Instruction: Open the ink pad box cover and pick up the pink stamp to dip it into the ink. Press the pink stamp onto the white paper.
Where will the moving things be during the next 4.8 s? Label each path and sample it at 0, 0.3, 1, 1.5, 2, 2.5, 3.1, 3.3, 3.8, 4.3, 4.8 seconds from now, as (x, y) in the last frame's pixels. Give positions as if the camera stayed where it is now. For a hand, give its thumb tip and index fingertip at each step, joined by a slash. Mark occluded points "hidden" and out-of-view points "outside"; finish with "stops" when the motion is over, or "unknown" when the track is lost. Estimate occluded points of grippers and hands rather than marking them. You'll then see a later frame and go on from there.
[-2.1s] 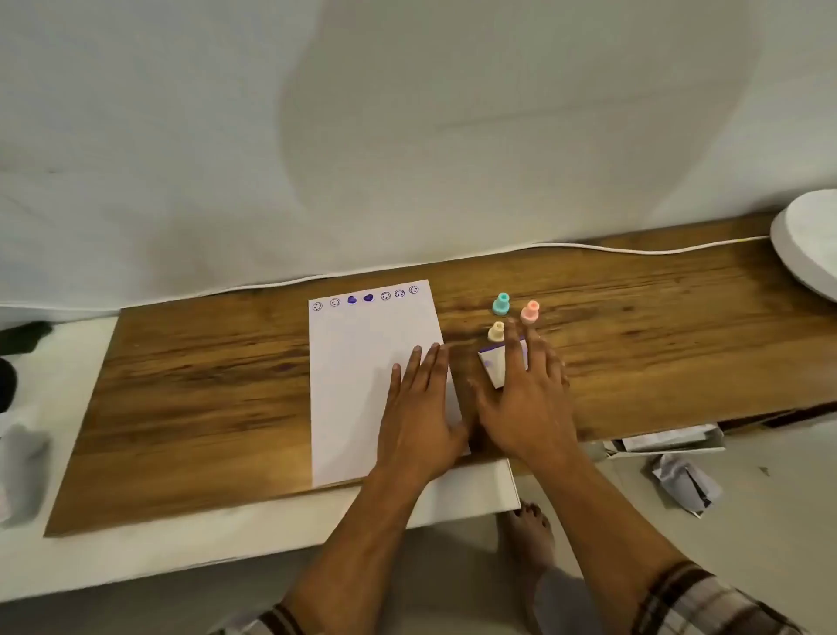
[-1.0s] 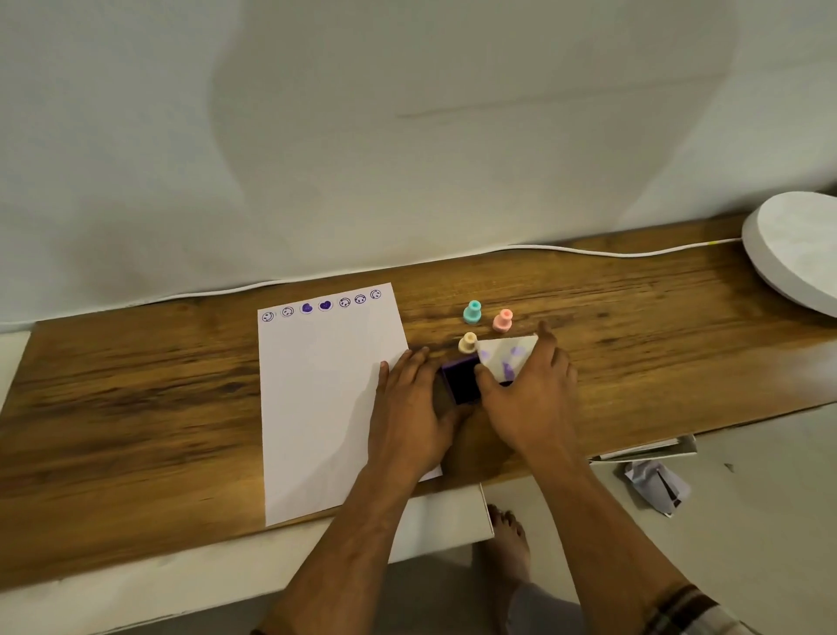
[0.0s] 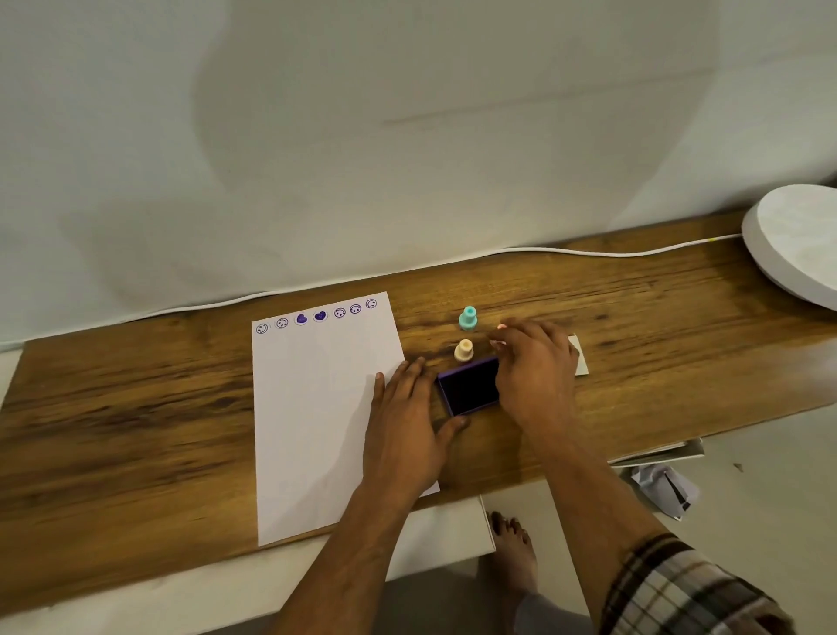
pink stamp: (500, 333) (491, 339) (457, 360) (477, 356) (465, 372) (458, 378) (458, 380) (457, 379) (457, 380) (409, 347) (367, 334)
small pink stamp cap: hidden (480, 342) (446, 364) (419, 360) (421, 372) (427, 373) (428, 374) (427, 373) (427, 373) (353, 358) (306, 375)
left hand: (469, 405)/(432, 353) (459, 380)/(436, 337) (449, 373)/(441, 351) (415, 360)/(417, 354) (422, 371)/(422, 368) (426, 375)/(425, 370) (426, 375)/(425, 371) (426, 375)/(425, 371) (426, 372)/(425, 369) (355, 362)/(347, 351) (312, 379)/(305, 370)
right hand: (504, 350)/(498, 328) (500, 339)/(505, 321) (466, 367)/(466, 347) (481, 361)/(483, 337) (467, 369)/(464, 350) (463, 377)/(459, 359) (461, 378)/(457, 361) (461, 374)/(462, 362) (460, 378)/(455, 364) (415, 350)/(416, 329) (360, 338)/(370, 319)

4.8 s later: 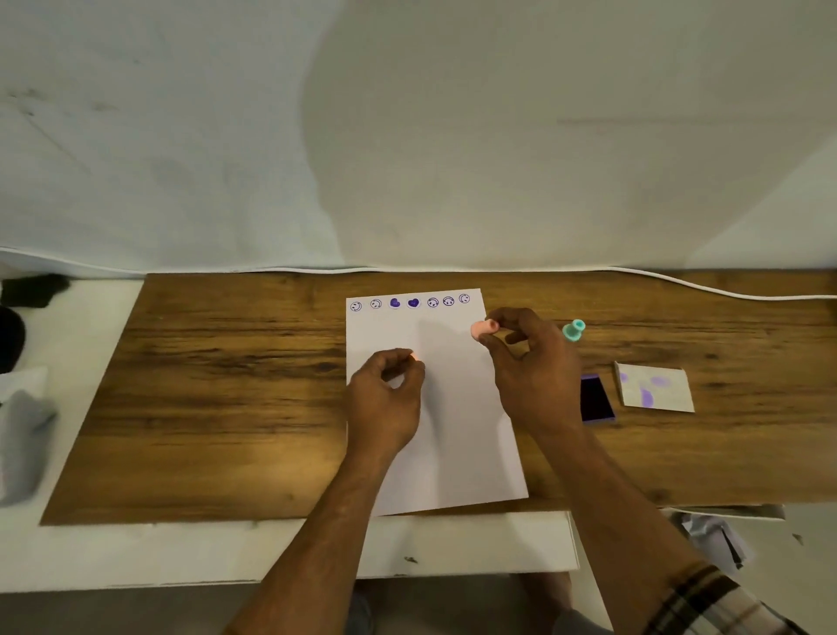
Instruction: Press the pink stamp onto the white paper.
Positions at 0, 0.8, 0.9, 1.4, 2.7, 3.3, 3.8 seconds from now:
pink stamp: (485, 329) (362, 309) (364, 311) (361, 319) (359, 322) (361, 324) (463, 326)
small pink stamp cap: (415, 356) (362, 357) stops
left hand: (421, 361)/(414, 352) (358, 358)/(365, 354) (358, 359)/(364, 353) (360, 359)/(365, 354) (359, 363)/(364, 358) (358, 365)/(364, 359) (368, 359)/(369, 356)
right hand: (481, 331)/(492, 314) (361, 312)/(362, 297) (363, 314)/(365, 299) (360, 318)/(363, 304) (363, 324)/(357, 311) (366, 322)/(358, 308) (459, 331)/(470, 317)

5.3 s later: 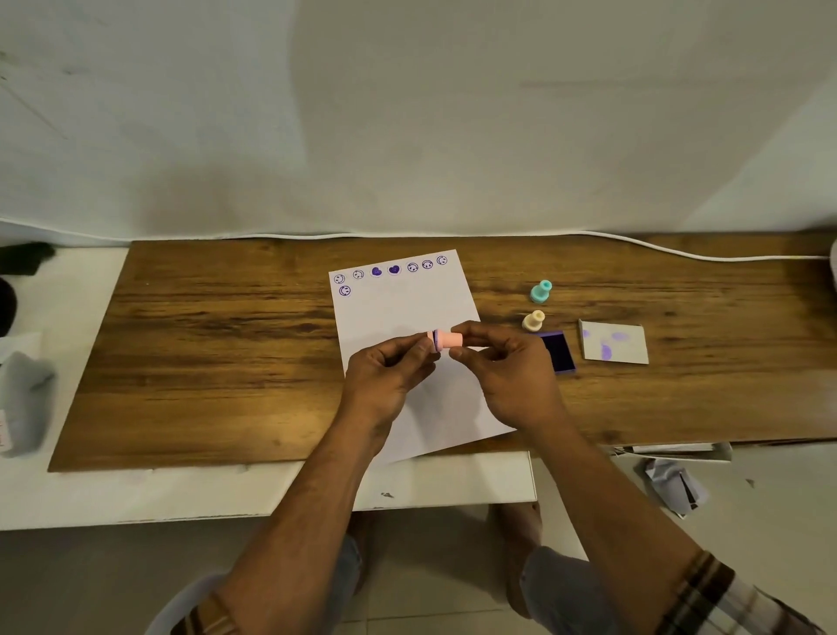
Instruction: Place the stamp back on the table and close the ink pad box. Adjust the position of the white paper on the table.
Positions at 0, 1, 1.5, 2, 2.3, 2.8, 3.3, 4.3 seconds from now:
white ink-stained ink pad cover: (613, 342) (613, 342) (613, 342) (613, 342) (617, 340) (586, 350) (554, 354) (533, 355)
pink stamp: (447, 340) (523, 309) (575, 294) (562, 298) stops
small pink stamp cap: (432, 340) (513, 311) (572, 299) (560, 303) stops
left hand: (430, 346)/(430, 330) (440, 339)/(434, 321) (440, 344)/(435, 325) (448, 346)/(443, 325) (446, 345)/(441, 326) (447, 342)/(443, 324) (441, 341)/(437, 324) (401, 351)/(383, 325)
right hand: (456, 349)/(457, 327) (523, 310)/(536, 297) (579, 296)/(584, 282) (597, 310)/(613, 277) (579, 333)/(643, 319) (540, 348)/(607, 315) (508, 354)/(566, 320) (439, 353)/(455, 317)

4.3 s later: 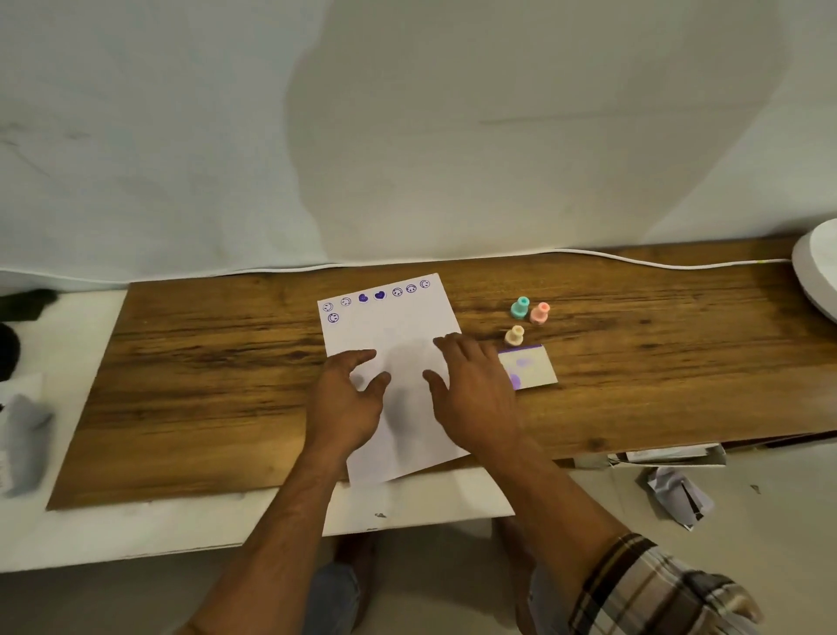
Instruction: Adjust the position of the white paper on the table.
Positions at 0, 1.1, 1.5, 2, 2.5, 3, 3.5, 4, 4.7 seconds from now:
white paper with purple stamp marks: (398, 372) (398, 356) (398, 348) (417, 339) (412, 333) (407, 333) (406, 342) (400, 370) (399, 374)
left hand: (387, 371)/(370, 347) (350, 361)/(345, 347) (344, 352)/(337, 340) (360, 347)/(353, 341) (357, 340)/(350, 334) (353, 341)/(346, 331) (351, 344)/(343, 334) (357, 375)/(329, 332) (353, 381)/(339, 353)
right hand: (424, 371)/(438, 336) (434, 350)/(459, 320) (461, 330)/(468, 327) (493, 333)/(494, 325) (486, 328)/(487, 319) (484, 325)/(484, 319) (479, 328)/(482, 322) (464, 342)/(471, 329) (451, 368)/(458, 351)

